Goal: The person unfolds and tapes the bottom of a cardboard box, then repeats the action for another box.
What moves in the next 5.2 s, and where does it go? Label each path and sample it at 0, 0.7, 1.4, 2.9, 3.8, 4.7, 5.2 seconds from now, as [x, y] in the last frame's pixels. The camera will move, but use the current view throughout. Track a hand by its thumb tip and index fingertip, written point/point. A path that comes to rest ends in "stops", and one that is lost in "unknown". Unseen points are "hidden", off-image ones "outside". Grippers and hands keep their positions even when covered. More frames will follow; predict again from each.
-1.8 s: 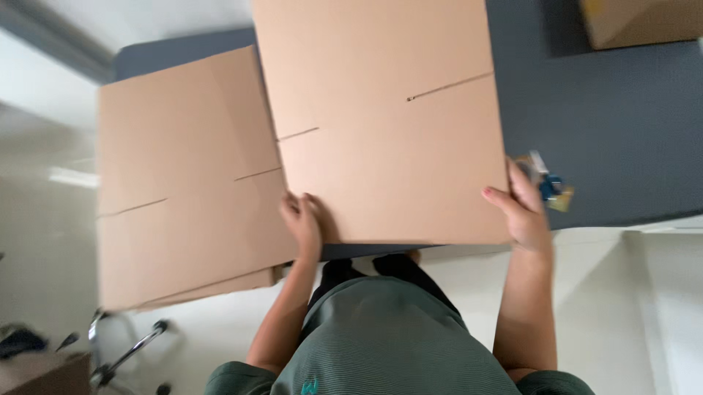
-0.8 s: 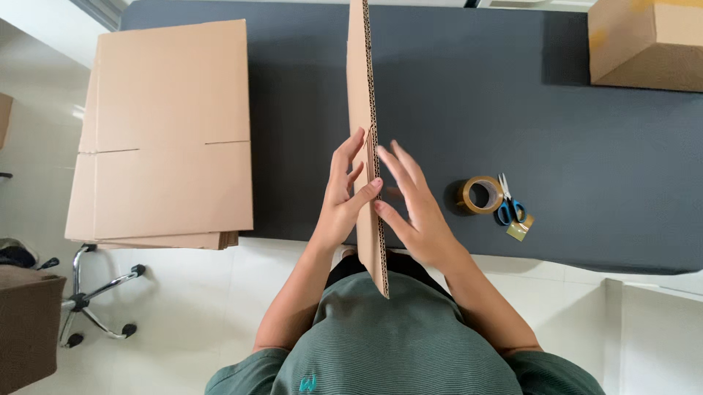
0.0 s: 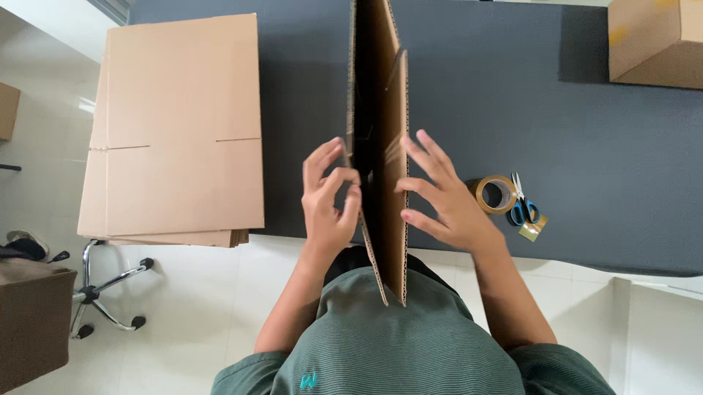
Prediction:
brown cardboard box: [379, 137] [383, 141] [408, 154] [399, 156] stops
left hand: [353, 183]/[358, 184] [251, 147]/[265, 164] [300, 87]/[305, 105] [353, 185]/[340, 126] [259, 262]/[339, 205] [303, 209]/[313, 206] [305, 182]/[283, 147]
right hand: [397, 214]/[391, 191] [407, 223]/[398, 222] [384, 243]/[371, 232] [476, 193]/[477, 141] [451, 182]/[436, 165] [478, 171]/[450, 167] [459, 186]/[481, 147]

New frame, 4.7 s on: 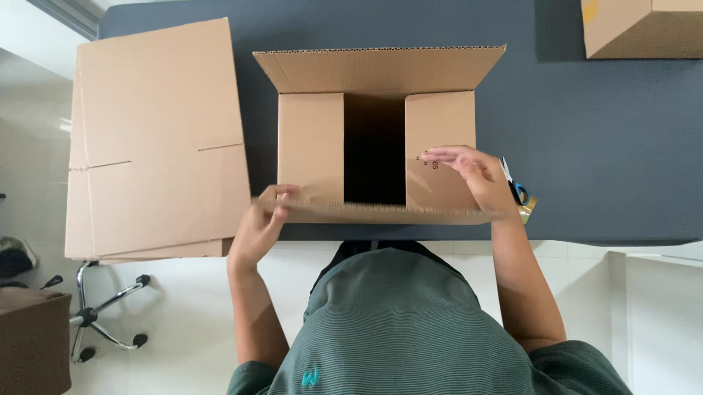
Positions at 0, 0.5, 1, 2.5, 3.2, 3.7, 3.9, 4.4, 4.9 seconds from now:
roll of brown packing tape: [489, 176] [489, 176] [489, 176] [489, 176] [489, 176] [489, 176] [489, 176] [489, 179] [525, 139]
left hand: [286, 208]/[298, 205] [288, 181]/[260, 147] [398, 206]/[390, 166] [401, 208]/[370, 158] [397, 209]/[368, 149] [402, 200]/[380, 147] stops
right hand: [458, 154]/[430, 153] [441, 171]/[459, 129] [436, 169]/[432, 142] [384, 161]/[368, 143] [389, 166]/[383, 135] [453, 156]/[475, 126] [499, 169]/[501, 170] [473, 197]/[478, 199] [528, 155]/[528, 150]

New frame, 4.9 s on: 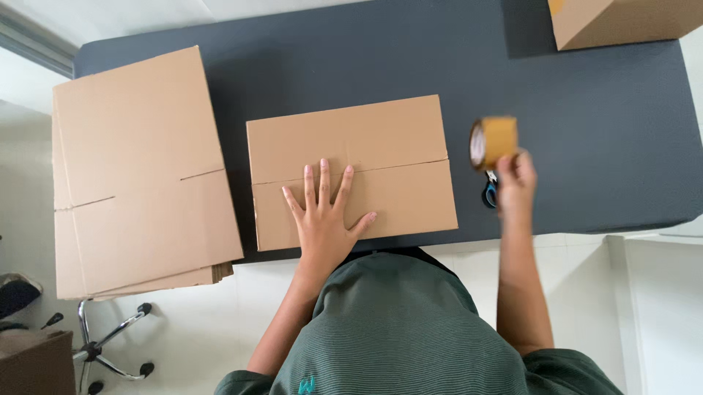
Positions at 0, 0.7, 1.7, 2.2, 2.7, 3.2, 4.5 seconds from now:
roll of brown packing tape: [493, 143] [259, 186] [239, 189] [237, 186] stops
left hand: [378, 216]/[350, 168] [326, 213]/[289, 169] [271, 176]/[273, 178] [236, 175]/[242, 181] [200, 181]/[208, 188] [233, 183]/[240, 190] [247, 188]/[251, 194]
right hand: [503, 156]/[503, 150] [322, 155]/[316, 165] [284, 165]/[293, 173] [277, 210]/[288, 177] [273, 205]/[276, 174] [261, 203]/[265, 174] [242, 204]/[251, 177]

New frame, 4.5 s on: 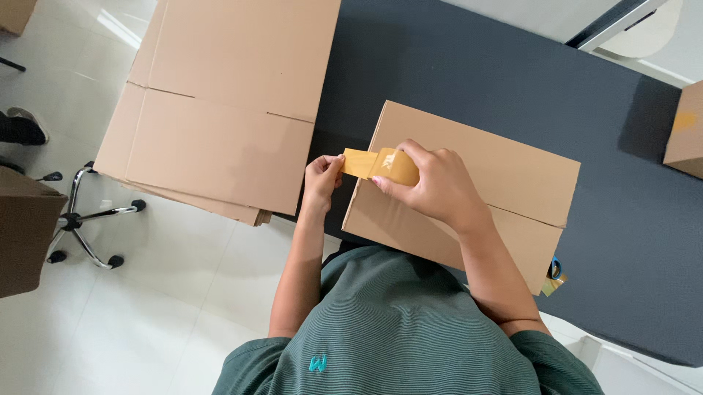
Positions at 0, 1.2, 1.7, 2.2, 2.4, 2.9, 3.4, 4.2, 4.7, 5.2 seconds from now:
roll of brown packing tape: [397, 168] [394, 168] [393, 167] [398, 170] [398, 171] [404, 175] [516, 207] [609, 240] [597, 236] [589, 237]
left hand: [343, 156]/[342, 163] [358, 160]/[358, 169] [357, 164]/[353, 166] [349, 171]/[381, 142] [342, 176]/[366, 166] [392, 207]/[389, 121] [402, 211]/[395, 124] [405, 200]/[406, 122] [405, 199]/[409, 121] [406, 204]/[401, 120]
right hand: [378, 184]/[396, 161] [378, 186]/[399, 163] [379, 188]/[400, 164] [380, 189]/[402, 166] [383, 187]/[404, 167] [398, 203]/[411, 163] [509, 229]/[523, 195] [610, 247]/[622, 235] [595, 243]/[604, 233] [588, 245]/[596, 230]

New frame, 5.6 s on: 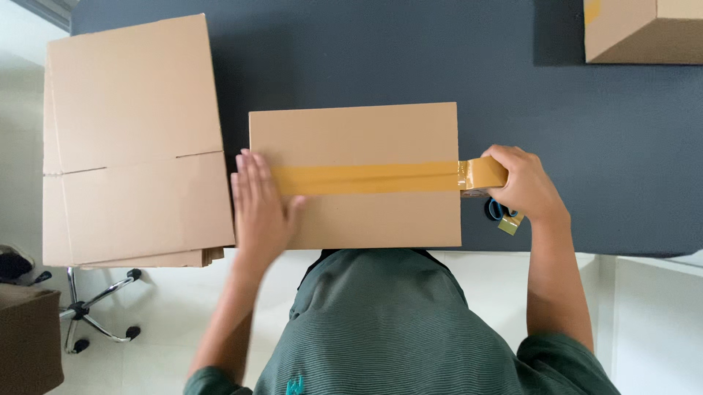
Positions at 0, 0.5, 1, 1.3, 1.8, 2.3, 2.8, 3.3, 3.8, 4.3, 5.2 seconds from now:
brown cardboard box: [355, 177] [357, 179] [349, 138] [332, 126] [328, 124] [332, 137] [347, 155] stops
roll of brown packing tape: [484, 176] [484, 177] [448, 217] [385, 243] [379, 248] [382, 250] [386, 255] [388, 249] [393, 255] [392, 263] [391, 270]
blue-handled scissors: [497, 210] [497, 210] [497, 210] [497, 210] [497, 210] [497, 210] [497, 210] [496, 190] [503, 176] [451, 220] [417, 230]
left hand: [308, 199]/[260, 157] [474, 242]/[440, 165] [402, 235]/[449, 199] [334, 249]/[399, 212] [398, 271]/[376, 248] [391, 249]/[394, 253] [390, 250]/[395, 245] [385, 242]/[384, 229] [396, 248]/[372, 226] [393, 251]/[380, 234] [394, 255]/[383, 238]
right hand: [485, 183]/[485, 168] [484, 181]/[483, 169] [435, 223]/[453, 208] [375, 261]/[392, 234] [393, 231]/[397, 222] [361, 227]/[359, 202] [379, 223]/[385, 197] [502, 203]/[508, 200] [504, 184]/[510, 186] [466, 240]/[459, 215] [429, 243]/[422, 222]

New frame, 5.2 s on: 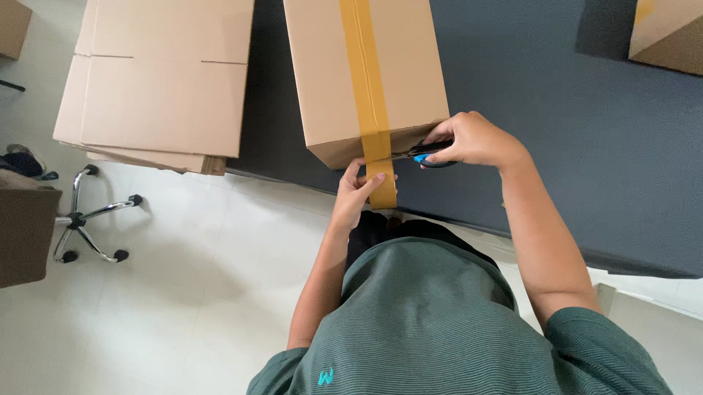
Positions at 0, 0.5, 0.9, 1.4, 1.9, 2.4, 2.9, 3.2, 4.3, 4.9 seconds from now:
roll of brown packing tape: [382, 191] [382, 190] [381, 190] [382, 191] [383, 190] [398, 200] [464, 174] [478, 164] [463, 153] [463, 153]
blue-handled scissors: [417, 154] [417, 153] [417, 150] [417, 151] [418, 154] [441, 167] [491, 193] [491, 186] [488, 167] [488, 167]
left hand: [388, 174]/[381, 158] [385, 174]/[379, 159] [384, 174]/[376, 157] [385, 173]/[377, 158] [387, 176]/[379, 160] [405, 195]/[399, 178] [469, 190]/[474, 179] [483, 188]/[489, 176] [358, 161]/[344, 147] [364, 155]/[351, 137]
right hand: [426, 163]/[423, 145] [430, 160]/[424, 144] [430, 155]/[422, 142] [430, 156]/[424, 143] [432, 158]/[427, 145] [452, 172]/[450, 162] [489, 205]/[497, 206] [484, 199]/[494, 202] [393, 140]/[393, 126] [392, 138]/[395, 124]

